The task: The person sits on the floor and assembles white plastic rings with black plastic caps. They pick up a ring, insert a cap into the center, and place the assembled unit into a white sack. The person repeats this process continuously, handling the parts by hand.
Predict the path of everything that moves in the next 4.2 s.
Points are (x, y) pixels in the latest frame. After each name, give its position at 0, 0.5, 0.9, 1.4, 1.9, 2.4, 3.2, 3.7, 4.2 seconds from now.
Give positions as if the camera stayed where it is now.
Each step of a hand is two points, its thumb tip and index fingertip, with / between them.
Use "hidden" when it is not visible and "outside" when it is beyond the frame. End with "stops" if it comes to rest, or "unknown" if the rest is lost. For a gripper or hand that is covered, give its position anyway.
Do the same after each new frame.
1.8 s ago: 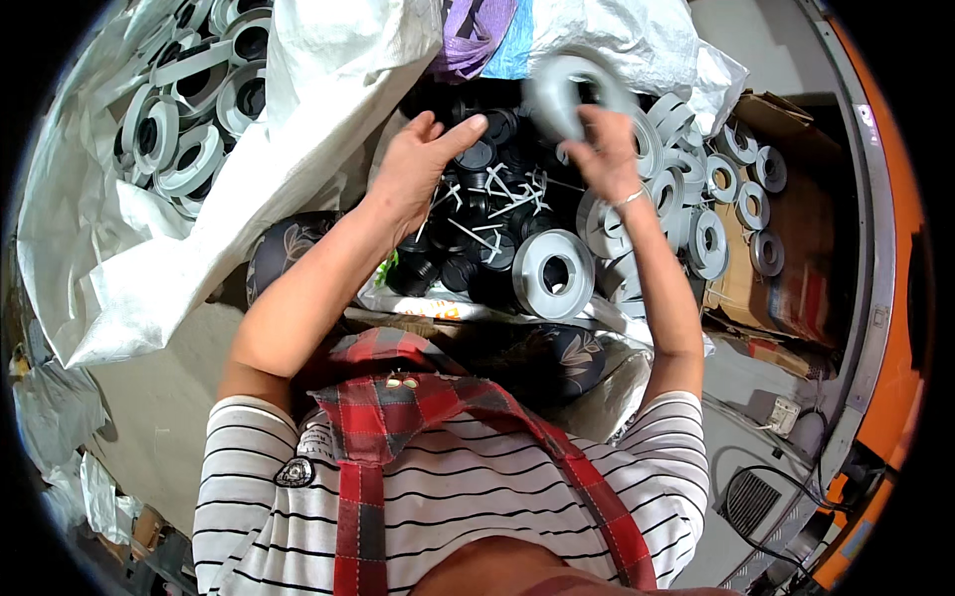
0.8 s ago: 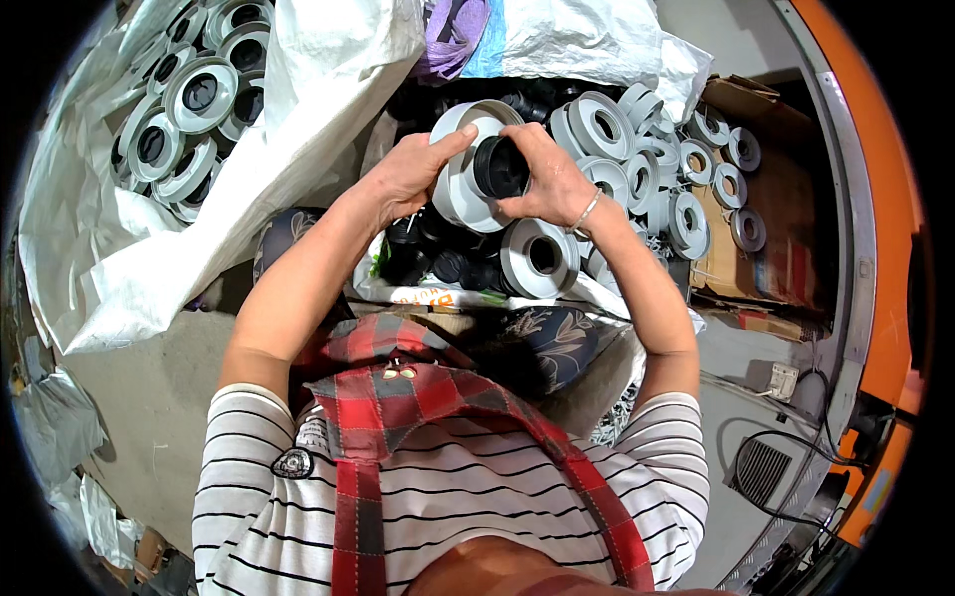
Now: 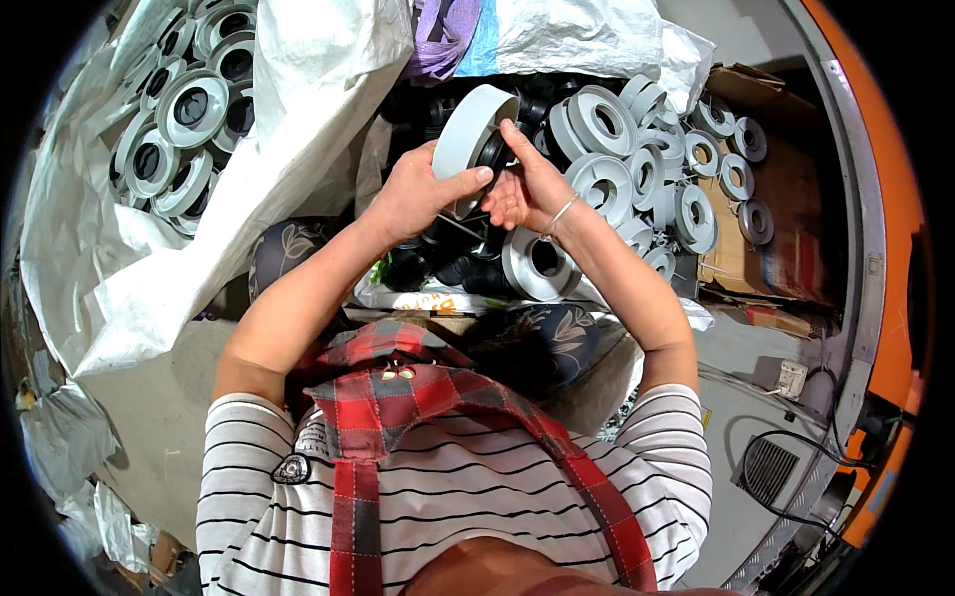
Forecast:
white plastic ring: (475, 146) (473, 160) outside hidden hidden hidden hidden hidden hidden
white plastic ring: (603, 121) (603, 121) (610, 122) (421, 136) (448, 131) (502, 187) (484, 168) hidden hidden
black plastic cap: hidden hidden hidden hidden (474, 128) (521, 192) (511, 173) hidden hidden
white plastic ring: (571, 128) (571, 128) (571, 128) (571, 128) (571, 128) (571, 128) (571, 128) (579, 135) (494, 185)
left hand: (481, 170)/(476, 164) (478, 157)/(479, 156) outside (434, 118)/(433, 130) (443, 119)/(453, 128) (488, 162)/(501, 171) (483, 176)/(480, 162) (380, 25)/outside (468, 216)/(504, 183)
right hand: (500, 134)/(482, 182) (480, 194)/(504, 152) (578, 124)/(606, 112) (482, 115)/(496, 97) (480, 152)/(492, 129) (531, 218)/(512, 164) (489, 206)/(526, 155) (582, 166)/(594, 127) (523, 143)/(530, 134)

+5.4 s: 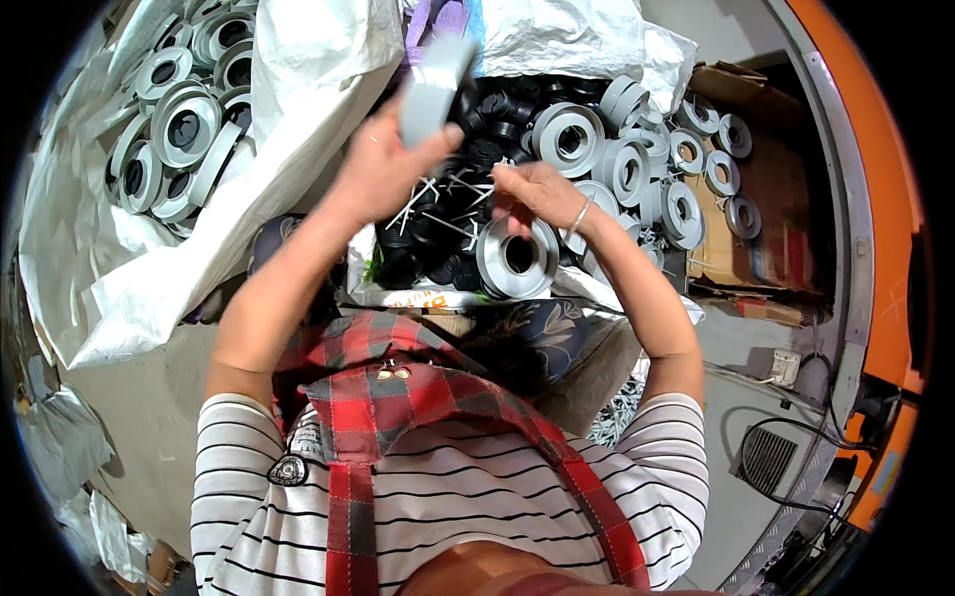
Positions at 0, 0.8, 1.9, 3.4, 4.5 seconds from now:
white plastic ring: (569, 139) (425, 147) (486, 211) hidden hidden
black plastic cap: hidden (544, 119) (511, 223) hidden hidden
white plastic ring: (518, 255) (518, 255) (518, 255) (434, 157) (439, 112)
left hand: (454, 126)/(439, 106) (442, 123)/(438, 137) (481, 174)/(494, 190) (452, 146)/(442, 148) (465, 150)/(450, 141)
right hand: (498, 167)/(509, 179) (528, 127)/(545, 114) (518, 253)/(503, 189) (518, 159)/(526, 163) (537, 209)/(550, 195)

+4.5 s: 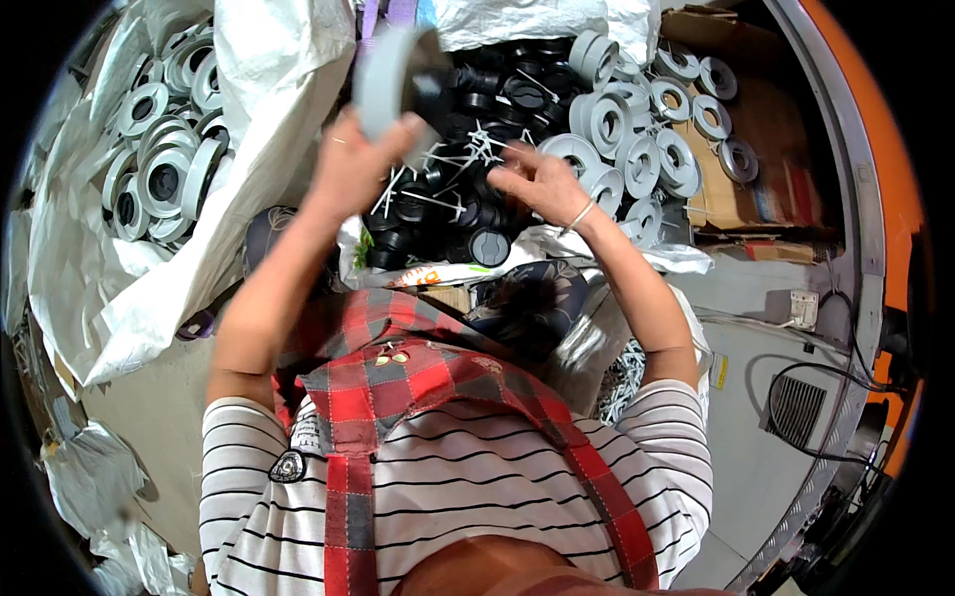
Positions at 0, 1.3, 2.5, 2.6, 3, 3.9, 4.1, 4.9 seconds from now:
white plastic ring: hidden hidden (488, 123) (488, 123) (488, 123) (408, 102) (396, 104) (445, 121)
black plastic cap: hidden hidden hidden hidden hidden (526, 85) (512, 97) (471, 128)
left hand: (411, 114)/(402, 111) (319, 78)/(321, 66) (376, 147)/(398, 159) (378, 155)/(397, 161) (385, 158)/(395, 162) (416, 128)/(406, 115) (411, 108)/(405, 108) (440, 133)/(442, 126)
right hand: (506, 165)/(520, 150) (411, 133)/(403, 38) (421, 190)/(411, 121) (419, 192)/(412, 124) (426, 150)/(428, 172) (513, 101)/(543, 63) (503, 111)/(521, 80) (479, 126)/(477, 137)

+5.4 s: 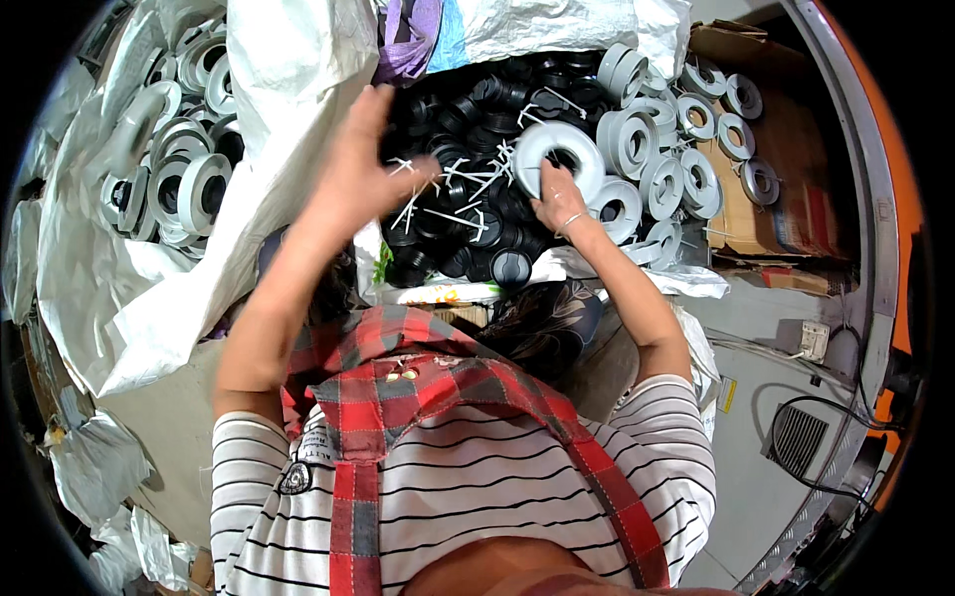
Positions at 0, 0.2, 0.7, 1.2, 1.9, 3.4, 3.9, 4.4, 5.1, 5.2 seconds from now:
white plastic ring: (558, 162) (493, 176) (441, 158) (465, 160) (228, 45) hidden hidden hidden hidden hidden
white plastic ring: hidden hidden hidden hidden hidden (442, 137) (468, 181) (423, 156) hidden hidden
black plastic cap: hidden hidden hidden hidden hidden (474, 118) (496, 180) (459, 161) hidden hidden
white plastic ring: hidden hidden hidden hidden hidden (465, 235) (465, 235) (465, 235) (448, 190) (426, 179)
left hand: (421, 163)/(392, 81) (449, 216)/(481, 175) (454, 153)/(426, 139) (451, 154)/(464, 151) (283, 79)/(225, 70) (428, 123)/(443, 126) (442, 157)/(468, 163) (424, 169)/(427, 157) (419, 173)/(429, 172) (415, 168)/(420, 166)
right hand: (537, 204)/(544, 172) (508, 212)/(495, 170) (569, 113)/(569, 102) (485, 186)/(499, 124) (552, 148)/(570, 131) (495, 99)/(494, 90) (513, 214)/(477, 146) (493, 172)/(503, 225) (490, 146)/(497, 144) (489, 157)/(490, 148)

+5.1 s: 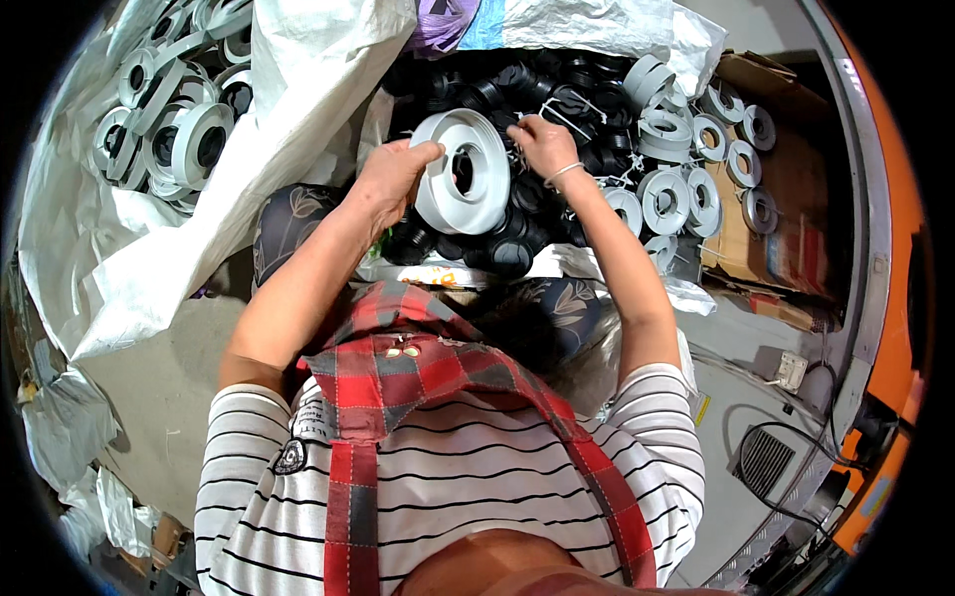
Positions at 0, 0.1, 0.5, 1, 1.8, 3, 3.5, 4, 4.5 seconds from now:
white plastic ring: (460, 171) (438, 157) (423, 107) (488, 148) outside hidden hidden hidden hidden
white plastic ring: (615, 215) (615, 215) (615, 215) (615, 215) (621, 223) (505, 194) (512, 230) (503, 175) outside
black plastic cap: hidden hidden hidden hidden hidden (525, 195) (531, 236) (530, 183) hidden
left hand: (440, 151)/(448, 151) (436, 145)/(439, 143) (450, 133)/(439, 115) (485, 153)/(490, 147) (361, 25)/outside (494, 187)/(506, 179) (498, 217)/(513, 206) (507, 210)/(510, 185) (280, 7)/outside
right hand: (509, 133)/(515, 132) (502, 144)/(505, 135) (552, 91)/(551, 85) (505, 190)/(534, 122) (583, 215)/(623, 201) (521, 226)/(526, 161) (544, 250)/(522, 212) (529, 191)/(522, 199) (633, 186)/(667, 190)

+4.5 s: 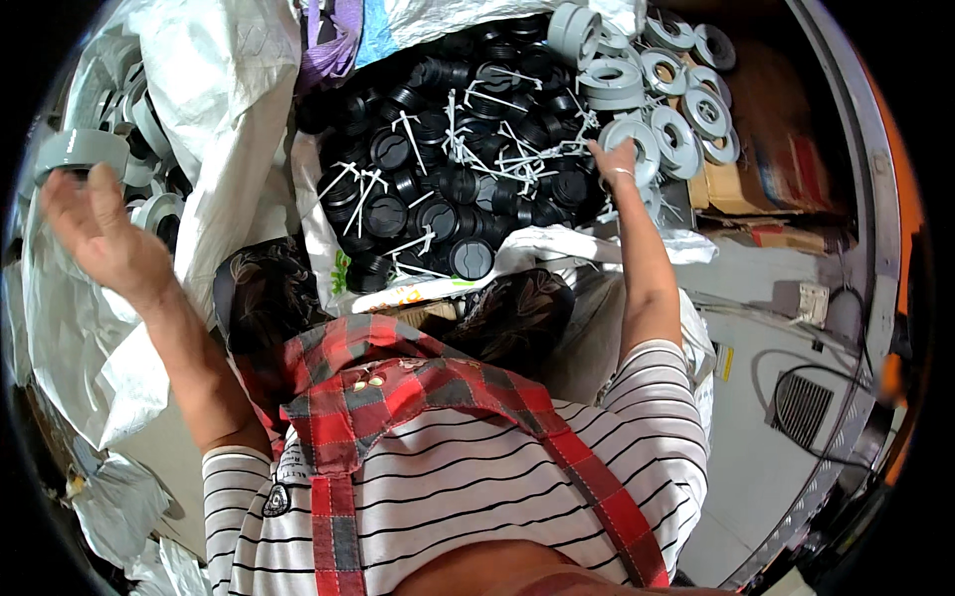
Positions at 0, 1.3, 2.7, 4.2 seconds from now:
white plastic ring: (82, 155) (115, 350) hidden hidden
white plastic ring: (628, 152) (416, 190) hidden hidden
white plastic ring: (582, 36) (582, 36) (573, 29) (405, 63)
left hand: (120, 157)/(79, 156) (401, 175)/(422, 165) (398, 123)/(380, 92) (367, 111)/(355, 101)
right hand: (582, 142)/(621, 134) (455, 185)/(459, 124) (544, 31)/(585, 36) (599, 136)/(588, 109)

